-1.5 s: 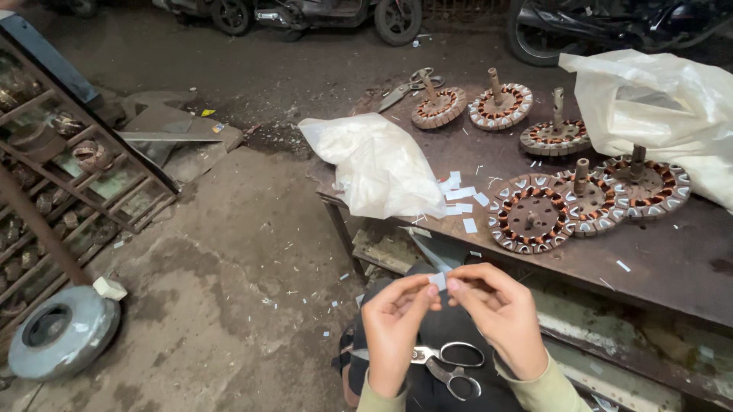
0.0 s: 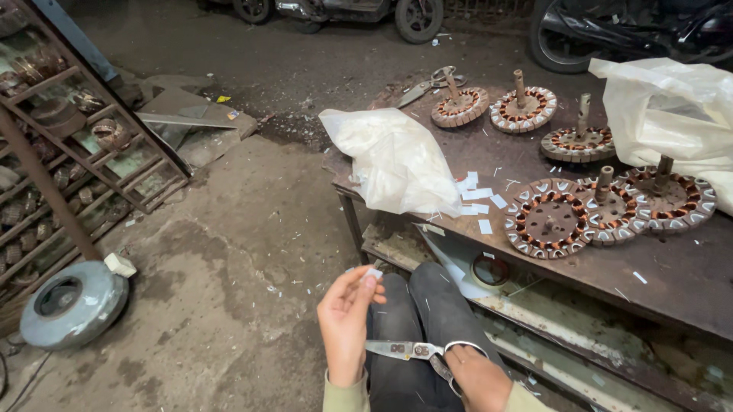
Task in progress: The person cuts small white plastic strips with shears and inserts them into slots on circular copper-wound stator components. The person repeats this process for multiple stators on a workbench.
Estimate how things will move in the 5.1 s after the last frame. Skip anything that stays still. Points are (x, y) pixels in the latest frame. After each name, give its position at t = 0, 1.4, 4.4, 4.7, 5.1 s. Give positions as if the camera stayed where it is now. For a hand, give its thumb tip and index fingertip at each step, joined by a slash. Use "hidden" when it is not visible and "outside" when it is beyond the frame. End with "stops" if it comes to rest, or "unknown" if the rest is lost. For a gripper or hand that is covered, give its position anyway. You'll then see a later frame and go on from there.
steel shears with shiny loop handles: (426, 353) (425, 329) hidden (470, 355) (470, 355)
small white plastic strip: (373, 275) (389, 289) hidden (612, 221) (612, 226)
copper-wound stator with white inserts: (549, 219) (549, 219) hidden (584, 235) (576, 240)
left hand: (372, 281)/(373, 270) (382, 297)/(374, 282) (657, 214)/(665, 215) (603, 204)/(606, 205) (595, 209)/(598, 211)
right hand: (466, 393)/(448, 360) (418, 364)/(448, 357) (614, 237)/(615, 241) (605, 232)/(611, 228) (608, 233)/(615, 229)

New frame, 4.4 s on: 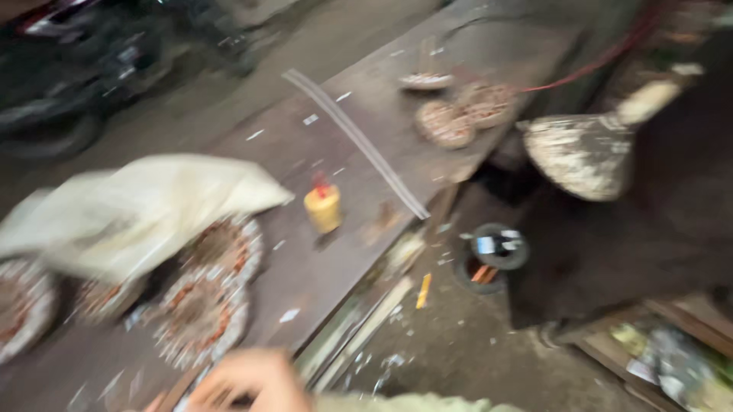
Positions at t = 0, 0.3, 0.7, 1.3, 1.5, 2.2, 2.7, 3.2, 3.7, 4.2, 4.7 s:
small white plastic strip: hidden (182, 399) (189, 402) outside outside outside hidden hidden hidden hidden hidden
copper-wound stator with white inserts: hidden (176, 411) outside outside outside outside outside outside (35, 403) (23, 349) (17, 355)
left hand: (190, 369)/(199, 350) outside/(157, 400) outside outside outside outside outside/(156, 404) outside (2, 408)/outside outside outside
right hand: (204, 403)/(212, 396) (194, 408)/(193, 394) (195, 411)/(195, 398) outside/(183, 386) outside/(184, 389) outside/(213, 405) outside/(190, 410) outside (284, 308)/(263, 282) (279, 266)/(268, 249) (267, 275)/(274, 272)

